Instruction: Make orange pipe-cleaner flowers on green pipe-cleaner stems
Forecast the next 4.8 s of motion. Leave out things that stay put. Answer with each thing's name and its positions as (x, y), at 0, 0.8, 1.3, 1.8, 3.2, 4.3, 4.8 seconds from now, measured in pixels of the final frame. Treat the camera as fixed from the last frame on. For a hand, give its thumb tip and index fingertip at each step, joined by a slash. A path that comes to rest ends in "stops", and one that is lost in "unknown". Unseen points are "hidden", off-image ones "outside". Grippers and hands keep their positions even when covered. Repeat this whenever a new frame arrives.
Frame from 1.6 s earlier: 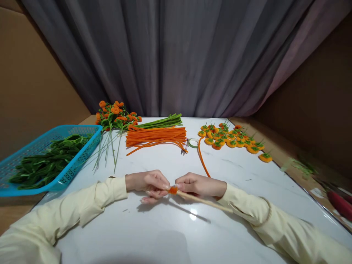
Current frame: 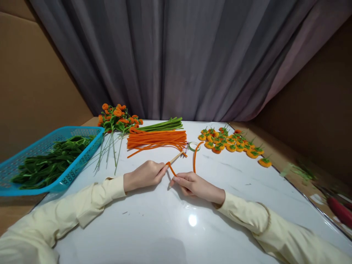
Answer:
wooden stick: (174, 159) (167, 188) (191, 167) (192, 174) (178, 173) (173, 179) (177, 176)
orange pipe cleaner: (190, 180) (185, 179) (184, 172) (187, 173) (187, 176) (187, 175) (187, 173)
left hand: (167, 169)/(160, 176) (158, 183)/(141, 180) (169, 172)/(165, 181) (171, 178)/(169, 184) (168, 170)/(164, 181) (166, 178)/(159, 183) (165, 175)/(161, 181)
right hand: (173, 177)/(170, 188) (177, 183)/(177, 195) (174, 175)/(177, 185) (172, 183)/(176, 194) (177, 181)/(182, 193) (186, 176)/(190, 178) (189, 175)/(193, 177)

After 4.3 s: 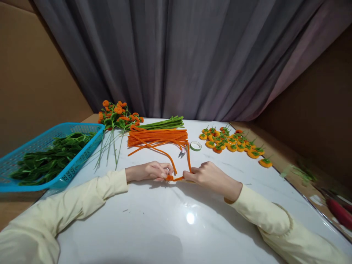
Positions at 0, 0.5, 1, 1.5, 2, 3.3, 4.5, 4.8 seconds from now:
wooden stick: (175, 178) (179, 175) (178, 163) (170, 143) (174, 169) (185, 138) (184, 179) (184, 182)
orange pipe cleaner: (188, 174) (189, 172) (193, 176) (192, 174) (246, 194) (231, 180) (228, 205) (227, 206)
orange pipe cleaner: (159, 150) (159, 150) (159, 150) (159, 150) (159, 150) (160, 140) hidden hidden
left hand: (167, 177)/(161, 181) (167, 174)/(163, 180) (165, 159)/(160, 170) (148, 156)/(150, 169) (127, 213)/(164, 195) (178, 146)/(184, 142) (175, 170)/(171, 181) (176, 174)/(172, 182)
right hand: (188, 175)/(191, 178) (190, 175)/(194, 177) (194, 180)/(188, 181) (192, 180)/(186, 185) (230, 189)/(198, 180) (218, 170)/(218, 173) (186, 190)/(194, 201) (184, 193)/(192, 205)

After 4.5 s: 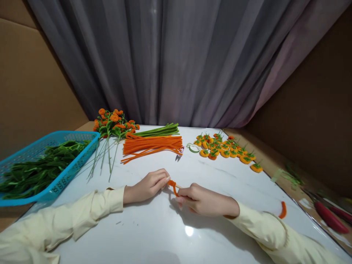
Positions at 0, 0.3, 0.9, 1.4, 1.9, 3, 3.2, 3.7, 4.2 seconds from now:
wooden stick: (178, 186) (178, 189) (187, 199) (188, 182) (187, 185) (177, 186) (173, 191) (182, 212) (188, 174)
orange pipe cleaner: (220, 211) (219, 213) (220, 200) (227, 192) (226, 196) (221, 204) (216, 208) (214, 207) (194, 197)
left hand: (169, 178)/(165, 188) (170, 181)/(166, 190) (173, 179)/(164, 192) (172, 172)/(167, 183) (168, 171)/(166, 180) (170, 178)/(153, 185) (171, 181)/(152, 184) (170, 185)/(154, 186) (172, 173)/(163, 184)
right hand: (179, 198)/(187, 209) (178, 201)/(186, 213) (179, 187)/(187, 199) (178, 183)/(183, 193) (172, 186)/(174, 199) (174, 197)/(178, 211) (176, 200)/(179, 213) (176, 190)/(185, 200) (174, 178)/(182, 190)

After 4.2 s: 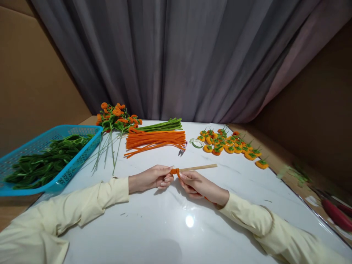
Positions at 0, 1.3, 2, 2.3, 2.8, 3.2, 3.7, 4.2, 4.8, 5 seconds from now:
wooden stick: (191, 169) (178, 179) (192, 183) (190, 168) (182, 170) (185, 187) (190, 181) (190, 176) (188, 169) (183, 167)
orange pipe cleaner: (198, 192) (219, 202) (209, 194) (203, 190) (200, 190) (215, 178) (214, 182) (210, 184) (199, 190) (199, 192)
left hand: (175, 168)/(166, 178) (173, 170)/(156, 177) (173, 172)/(162, 180) (174, 164)/(165, 176) (172, 165)/(164, 177) (177, 178)/(163, 188) (174, 170)/(163, 179) (175, 166)/(169, 174) (171, 165)/(169, 173) (170, 161)/(164, 173)
right hand: (178, 173)/(185, 185) (178, 186)/(182, 195) (179, 176)/(185, 186) (179, 170)/(186, 182) (176, 174)/(185, 186) (186, 187)/(197, 194) (180, 173)/(186, 184) (178, 174)/(183, 184) (177, 171)/(180, 183) (177, 171)/(180, 182)

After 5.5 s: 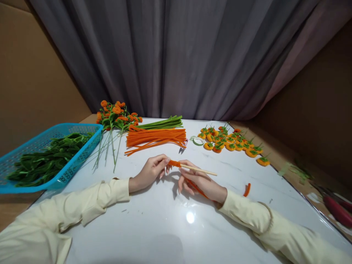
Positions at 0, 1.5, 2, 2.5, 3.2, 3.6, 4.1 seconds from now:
wooden stick: (190, 168) (198, 178) (191, 168) (184, 169) (180, 179) (182, 181) (180, 175)
orange pipe cleaner: (199, 191) (194, 161) (194, 174) (201, 215) (209, 197) (209, 199) (213, 204)
left hand: (171, 158)/(170, 168) (177, 164)/(180, 172) (173, 156)/(176, 164) (172, 168)/(173, 176) (175, 161)/(172, 171) (175, 164)/(167, 172) (175, 164)/(167, 174)
right hand: (180, 168)/(176, 169) (187, 173)/(185, 180) (180, 168)/(182, 178) (178, 173)/(180, 186) (182, 180)/(187, 188) (181, 175)/(183, 181) (180, 179)/(180, 181)

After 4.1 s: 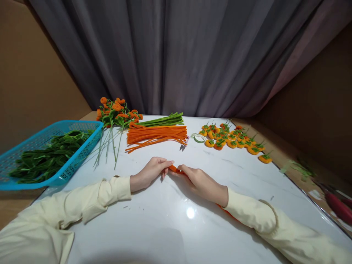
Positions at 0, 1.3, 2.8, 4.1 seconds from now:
wooden stick: (180, 172) (183, 173) (191, 168) (190, 166)
orange pipe cleaner: (215, 201) (218, 195) (206, 190) (204, 193)
left hand: (176, 162)/(167, 172) (177, 161)/(174, 171) (173, 159)/(173, 166) (174, 157)/(172, 166)
right hand: (181, 176)/(181, 179) (182, 172)/(179, 175) (179, 168)/(174, 174) (178, 166)/(178, 180)

